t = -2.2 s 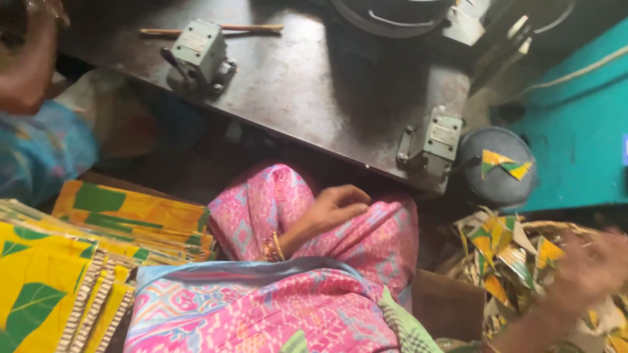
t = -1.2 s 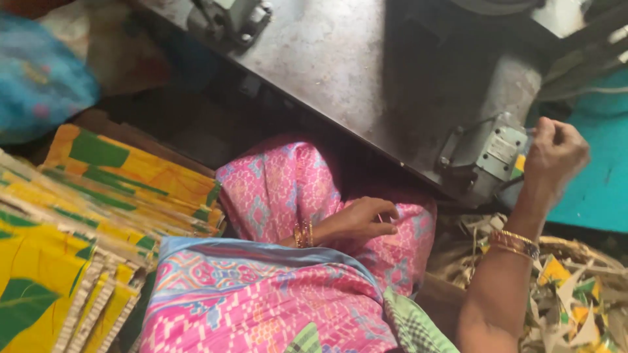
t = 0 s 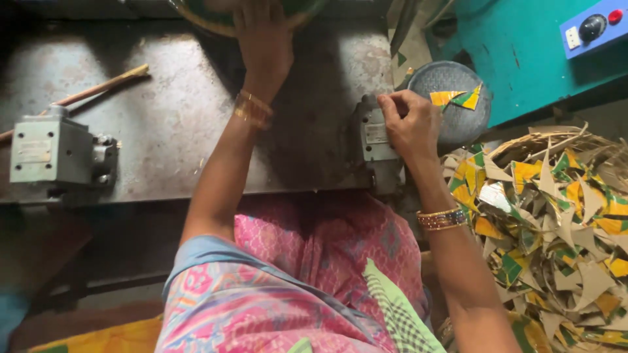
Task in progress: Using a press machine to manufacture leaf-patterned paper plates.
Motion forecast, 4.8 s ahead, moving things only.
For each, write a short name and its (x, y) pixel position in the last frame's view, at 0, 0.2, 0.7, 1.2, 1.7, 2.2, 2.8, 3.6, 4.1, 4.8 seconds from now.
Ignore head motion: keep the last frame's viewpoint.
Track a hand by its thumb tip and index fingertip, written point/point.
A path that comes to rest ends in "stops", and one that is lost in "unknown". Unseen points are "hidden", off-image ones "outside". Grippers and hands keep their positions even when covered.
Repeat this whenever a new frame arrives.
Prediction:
yellow paper plate with green oval: (250, 8) (262, 63) (265, 201) (518, 328) outside outside outside outside outside (444, 347)
left hand: (296, 40)/outside (275, 137)/(274, 122) (253, 292)/(246, 289) (322, 288)/(307, 267) outside/(461, 349) outside outside/(416, 324) outside/(421, 313) (354, 304)/(355, 287) (327, 286)/(327, 266)
right hand: (382, 96)/(388, 98) (380, 91)/(386, 95) (386, 193)/(401, 162) outside outside outside (472, 326)/(473, 316) outside (431, 345)/(463, 330) (427, 335)/(458, 327)

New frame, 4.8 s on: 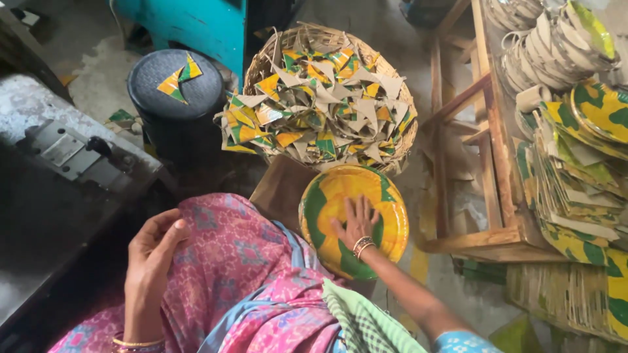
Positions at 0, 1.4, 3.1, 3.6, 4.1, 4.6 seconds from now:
yellow paper plate with green oval: (354, 221) hidden hidden (304, 231) stops
bundle of yellow leaf-patterned sheets: hidden outside outside (48, 294) (103, 237) (105, 205)
left hand: (178, 224)/(178, 213) outside unknown
right hand: (333, 220)/(348, 197) outside outside (137, 224)/(137, 220) (157, 189)/(159, 176) (185, 177)/(177, 170)

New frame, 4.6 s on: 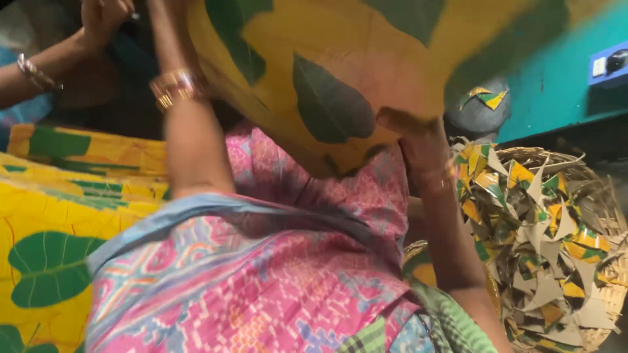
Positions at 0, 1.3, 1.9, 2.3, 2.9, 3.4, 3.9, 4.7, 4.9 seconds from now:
bundle of yellow leaf-patterned sheets: (329, 74) (262, 108) (234, 99) (252, 100) (260, 96) (263, 95) (256, 91) (241, 66) (241, 66)
leaf-patterned paper sheet / plate: hidden (257, 113) (222, 106) (226, 107) (227, 101) (230, 101) (253, 94) outside outside
left hand: (242, 39)/(246, 31) (171, 131)/(130, 133) (149, 109)/(149, 90) (159, 113)/(159, 84) (165, 112)/(154, 92) (167, 122)/(141, 107) (167, 120)/(134, 103) outside outside
right hand: (397, 122)/(397, 108) (293, 152)/(276, 148) (273, 193)/(271, 179) (310, 145)/(335, 130) (296, 138)/(304, 127) (295, 145)/(326, 120) (330, 130)/(343, 127) outside outside

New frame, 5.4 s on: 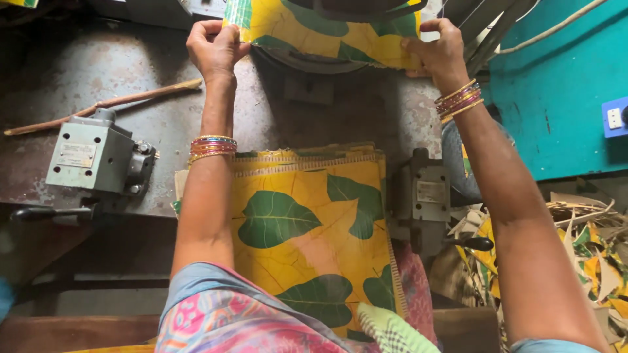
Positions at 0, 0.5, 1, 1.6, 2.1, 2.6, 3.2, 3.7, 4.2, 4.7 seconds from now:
leaf-patterned paper sheet / plate: (326, 31) (326, 37) (351, 168) stops
black press control lever: (475, 243) (475, 243) (447, 249) (441, 271) (433, 253) (427, 262) (428, 265) (429, 270) (444, 210) hidden
left hand: (233, 25)/(226, 25) (220, 25)/(207, 26) (270, 248)/(268, 241) (309, 331)/(296, 317) outside outside outside/(319, 345) outside/(316, 340) outside/(316, 335) (233, 151)/(232, 146)
right hand: (404, 42)/(420, 27) (413, 50)/(427, 34) (436, 256)/(426, 262) (440, 276)/(432, 286) (428, 258)/(421, 272) (420, 259)/(415, 272) (420, 259)/(413, 270) (420, 263)/(414, 275) (432, 193)/(433, 186) (391, 138)/(395, 120)

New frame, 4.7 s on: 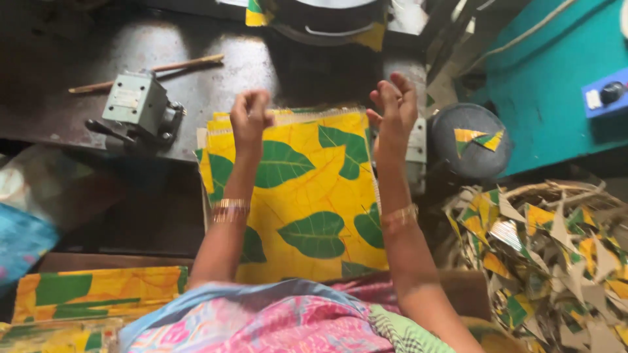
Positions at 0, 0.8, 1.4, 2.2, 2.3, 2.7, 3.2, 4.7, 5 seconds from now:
bundle of yellow leaf-patterned sheets: (294, 201) (294, 201) (294, 201) (294, 201) (294, 201) (294, 201) (294, 201) (328, 216) (312, 221)
leaf-patterned paper sheet / plate: (319, 22) (319, 22) (319, 22) (319, 22) (319, 22) (319, 22) (351, 23) outside outside
leaf-patterned paper sheet: (296, 206) (296, 206) (296, 206) (296, 206) (296, 206) (296, 206) (296, 206) (327, 218) (313, 223)
bunch of paper corner trimmings: (369, 37) (314, 157) outside hidden hidden hidden hidden hidden hidden
black press control lever: hidden hidden (463, 187) (509, 147) (511, 146) (509, 138) (504, 134) hidden hidden
left hand: (264, 97)/(264, 97) (279, 158)/(281, 166) (324, 218)/(316, 194) (385, 164)/(377, 140) (385, 154)/(376, 132) (397, 131)/(387, 92) (397, 59)/(381, 17) (275, 256)/(244, 236) (258, 274)/(236, 261)
right hand: (390, 89)/(396, 78) (349, 171)/(347, 164) outside (496, 127)/(494, 124) (498, 126)/(495, 122) (492, 121)/(490, 119) (485, 114)/(483, 114) outside (560, 350)/(562, 339)

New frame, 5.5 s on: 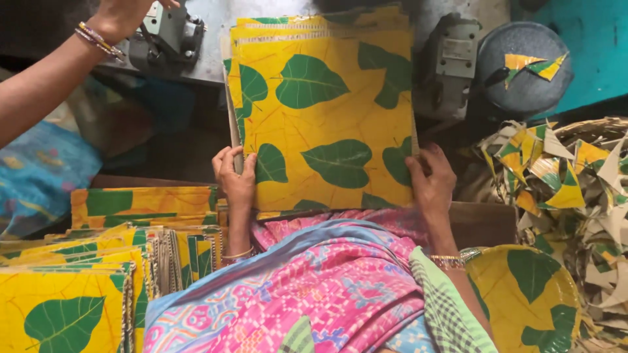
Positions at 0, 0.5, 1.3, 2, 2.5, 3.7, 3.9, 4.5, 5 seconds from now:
leaf-patterned paper sheet: (327, 124) (339, 124) outside outside outside outside stops
left hand: (253, 155)/(239, 149) (257, 151)/(238, 144) outside outside outside (378, 116)/(373, 113) (392, 119)/(389, 115) (398, 141)/(396, 135) (400, 147)/(398, 143)
right hand: (409, 160)/(419, 152) (409, 167)/(416, 156) outside outside outside outside outside outside outside

